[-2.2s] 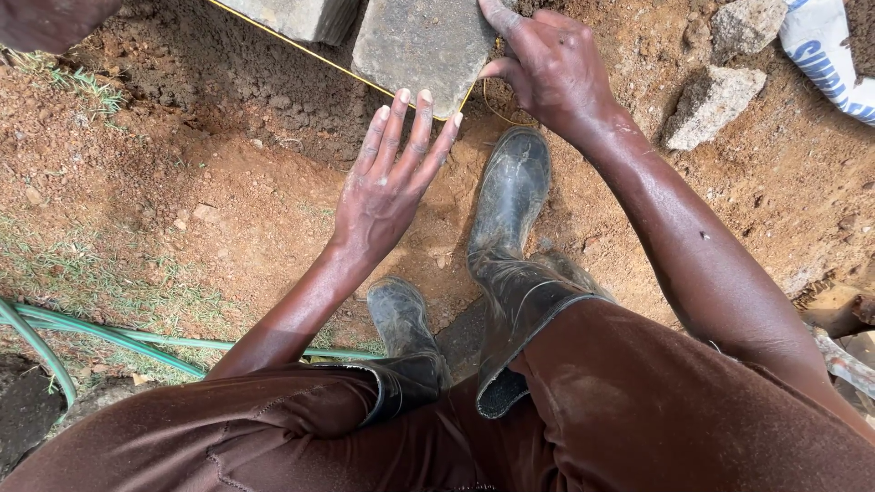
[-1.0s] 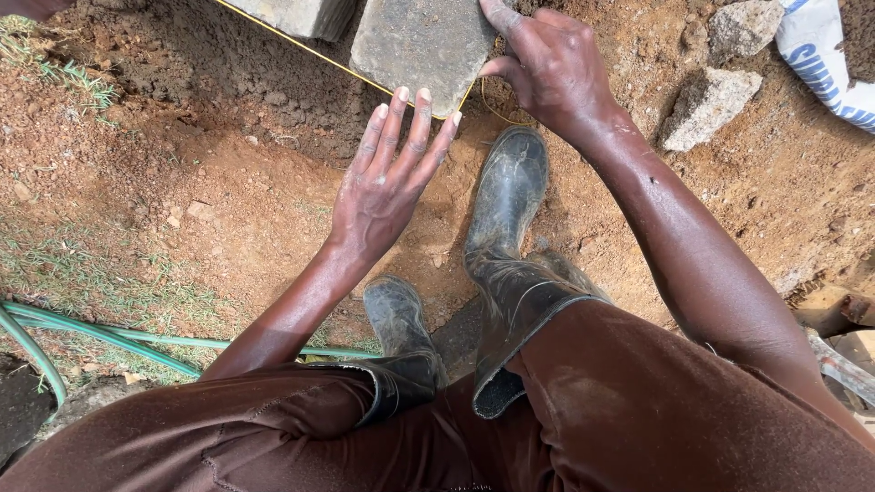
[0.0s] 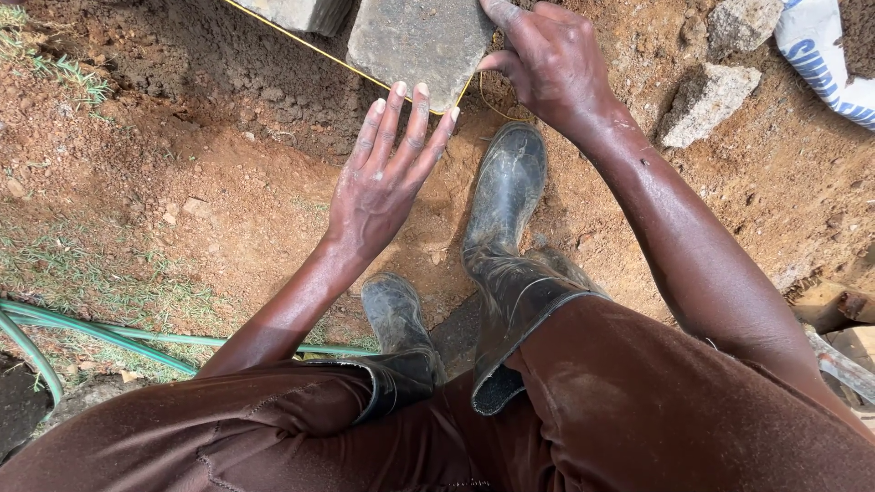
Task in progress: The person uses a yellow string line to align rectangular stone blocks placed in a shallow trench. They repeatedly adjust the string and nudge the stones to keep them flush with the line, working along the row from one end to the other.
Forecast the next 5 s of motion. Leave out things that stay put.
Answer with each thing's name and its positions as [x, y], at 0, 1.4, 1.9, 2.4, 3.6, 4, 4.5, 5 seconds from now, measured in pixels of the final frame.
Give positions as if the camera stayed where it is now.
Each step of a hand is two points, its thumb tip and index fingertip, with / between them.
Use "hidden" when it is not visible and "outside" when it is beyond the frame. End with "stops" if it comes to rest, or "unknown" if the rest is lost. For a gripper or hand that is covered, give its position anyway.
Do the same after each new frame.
yellow string line: [354, 70] [355, 71] [358, 76] [361, 83] [362, 77] [363, 78] [364, 78] [367, 84]
left hand: [405, 155]/[453, 112] [405, 155]/[453, 112] [411, 161]/[453, 119] [412, 181]/[462, 126] [417, 176]/[459, 125] [423, 168]/[456, 124] [420, 166]/[455, 122] [418, 173]/[458, 124]
right hand: [475, 59]/[489, 3] [473, 61]/[488, 5] [478, 40]/[491, 36] [497, 54]/outside [500, 55]/outside [503, 52]/[491, 0] [492, 56]/outside [488, 72]/[502, 22]

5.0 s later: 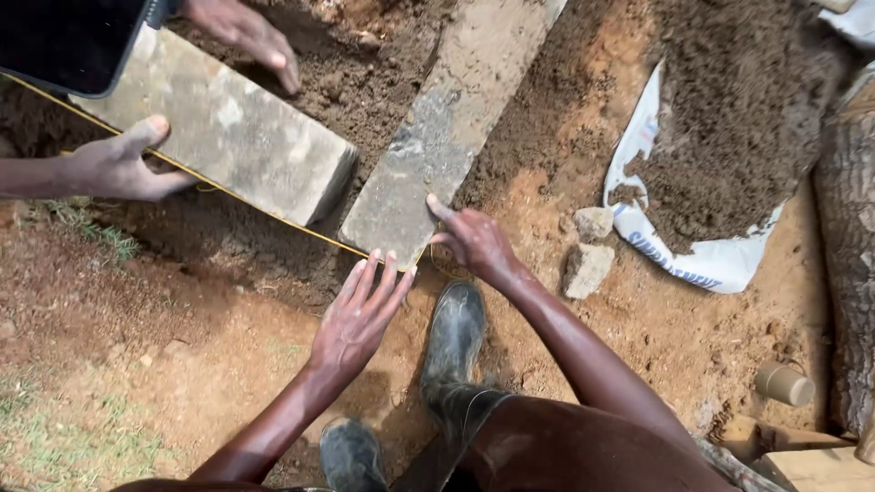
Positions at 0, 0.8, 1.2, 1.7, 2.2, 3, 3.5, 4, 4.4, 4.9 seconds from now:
right hand: [431, 241]/[439, 212] [430, 233]/[434, 198] stops

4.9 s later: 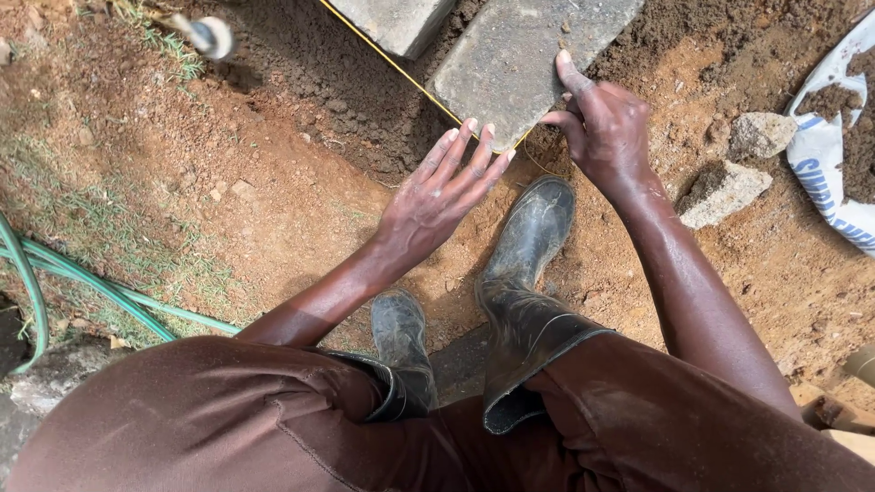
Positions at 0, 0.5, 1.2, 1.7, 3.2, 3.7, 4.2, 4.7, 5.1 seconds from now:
right hand: [538, 113]/[564, 59] [544, 111]/[570, 60] [550, 123]/[565, 106] [547, 117]/[571, 79] [548, 115]/[571, 72] [549, 116]/[573, 71] [549, 114]/[571, 73] stops

